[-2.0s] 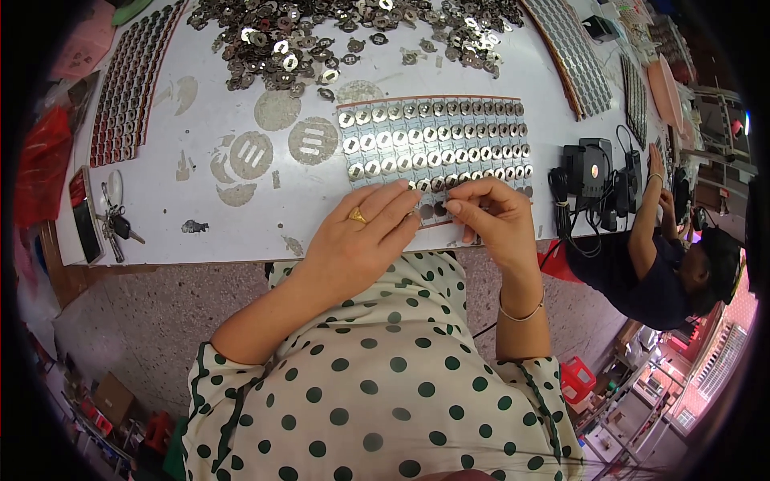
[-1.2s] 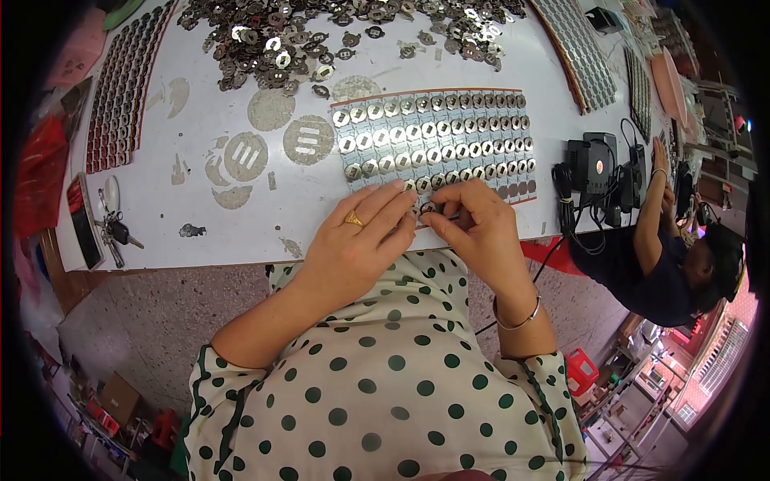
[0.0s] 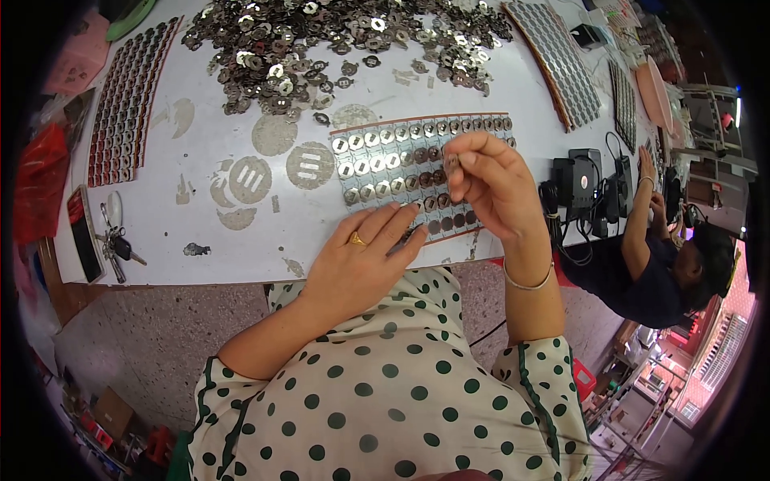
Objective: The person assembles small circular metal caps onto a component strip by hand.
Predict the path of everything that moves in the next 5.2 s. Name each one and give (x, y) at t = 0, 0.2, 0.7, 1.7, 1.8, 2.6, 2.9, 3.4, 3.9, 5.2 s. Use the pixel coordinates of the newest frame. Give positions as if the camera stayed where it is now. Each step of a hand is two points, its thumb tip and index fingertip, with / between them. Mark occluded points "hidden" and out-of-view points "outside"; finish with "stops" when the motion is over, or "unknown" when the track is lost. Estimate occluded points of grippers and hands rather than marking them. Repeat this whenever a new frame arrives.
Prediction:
small round metal cap: (451, 164) (447, 200) (432, 228) stops
small round metal cap: hidden hidden hidden hidden (328, 84) (401, 200) (430, 218) (468, 224) (455, 225) (461, 228)
small round metal cap: (419, 66) (419, 66) (419, 66) (419, 66) (419, 66) (419, 66) (419, 66) (419, 66) (419, 66) (416, 83)
left hand: (398, 255)/(417, 232) (396, 255)/(418, 232) (390, 257)/(419, 231) (400, 256)/(422, 232) (401, 256)/(423, 232) (390, 210)/(390, 179) (406, 225)/(409, 207) (417, 254)/(431, 235) (404, 258)/(427, 239) (421, 250)/(435, 232)
right hand: (466, 155)/(446, 146) (453, 205)/(448, 186) (443, 230)/(438, 224) (365, 99)/(343, 76) (362, 101)/(337, 81) (414, 190)/(404, 161) (430, 211)/(427, 179) (463, 228)/(460, 217) (449, 231)/(452, 216) (428, 83)/(415, 63)

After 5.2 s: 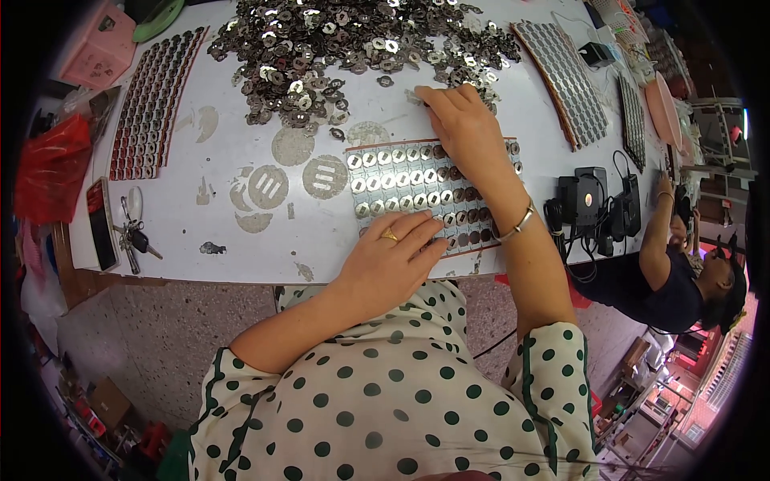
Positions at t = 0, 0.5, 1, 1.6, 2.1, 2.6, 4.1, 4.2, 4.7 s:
small round metal cap: (426, 103) (404, 118) (423, 132) (428, 170) (436, 185) (480, 202) (466, 239) stops
small round metal cap: hidden hidden hidden hidden hidden hidden (442, 226) (449, 232) (490, 230)
left hand: (426, 262)/(440, 246) (424, 258)/(439, 240) (412, 191)/(406, 155) (412, 172)/(416, 164) (423, 180)/(427, 178) (428, 230)/(429, 218) (427, 242)/(429, 236) (428, 241)/(435, 237) (441, 262)/(457, 243)
right hand: (437, 103)/(426, 84) (428, 119)/(417, 96) (428, 129)/(418, 109) (433, 181)/(426, 157) (439, 192)/(438, 176) (488, 204)/(486, 188) (468, 249)/(471, 228) (471, 247)/(476, 209) (494, 237)/(494, 222)

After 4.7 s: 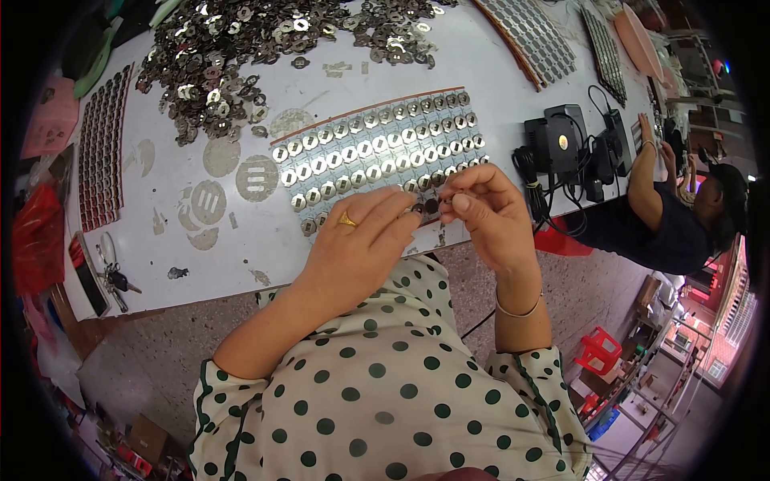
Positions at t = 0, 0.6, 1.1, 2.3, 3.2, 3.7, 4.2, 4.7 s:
small round metal cap: (444, 196) (430, 209) (429, 208) (422, 212) hidden hidden hidden hidden
small round metal cap: hidden hidden hidden (423, 186) (431, 210) stops
small round metal cap: hidden hidden hidden hidden hidden hidden (416, 56) (406, 77)
left hand: (400, 239)/(412, 216) (395, 237)/(413, 215) (391, 239)/(410, 216) (403, 222)/(418, 191) (399, 238)/(419, 216) stops
right hand: (453, 201)/(451, 185) (434, 212)/(434, 201) (438, 211)/(441, 203) (430, 193)/(428, 179) (437, 213)/(441, 205) (436, 220)/(442, 209) (423, 65)/(420, 49) (432, 90)/(428, 68)

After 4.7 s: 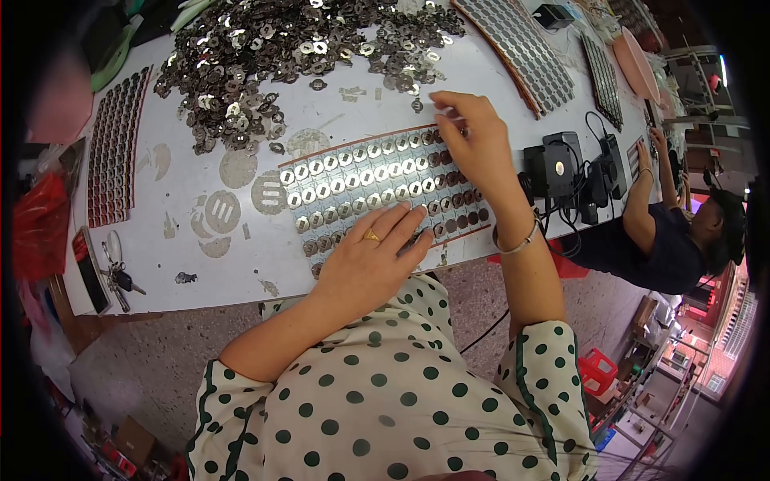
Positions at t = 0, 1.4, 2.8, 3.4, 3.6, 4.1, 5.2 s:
small round metal cap: (417, 105) (449, 230) (443, 224) stops
small round metal cap: hidden hidden (441, 89) (423, 215) (451, 208) (452, 222) (453, 220)
left hand: (406, 259)/(424, 237) (396, 260)/(427, 241) (396, 260)/(422, 238) (411, 223)/(407, 217) (420, 235)/(423, 217) (411, 250)/(434, 229) (413, 254)/(433, 232)
right hand: (442, 119)/(438, 97) (452, 237)/(453, 224) (450, 95)/(446, 77) (432, 226)/(422, 197) (455, 209)/(452, 192) (460, 224)/(459, 216) (448, 108)/(444, 90)

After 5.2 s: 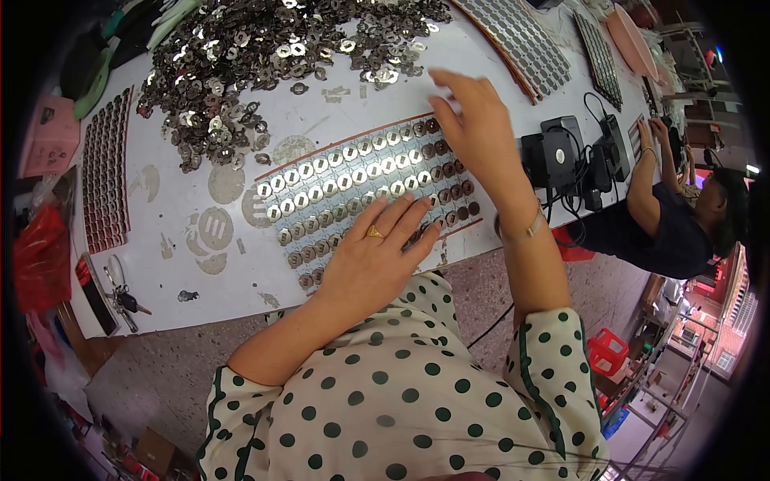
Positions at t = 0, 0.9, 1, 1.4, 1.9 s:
small round metal cap: hidden (465, 181) (467, 187) (461, 210) (459, 211)
right hand: (438, 100)/(433, 82) (478, 179)/(470, 160) (476, 186)/(471, 169) (466, 215)/(465, 205) (462, 222)/(467, 208)

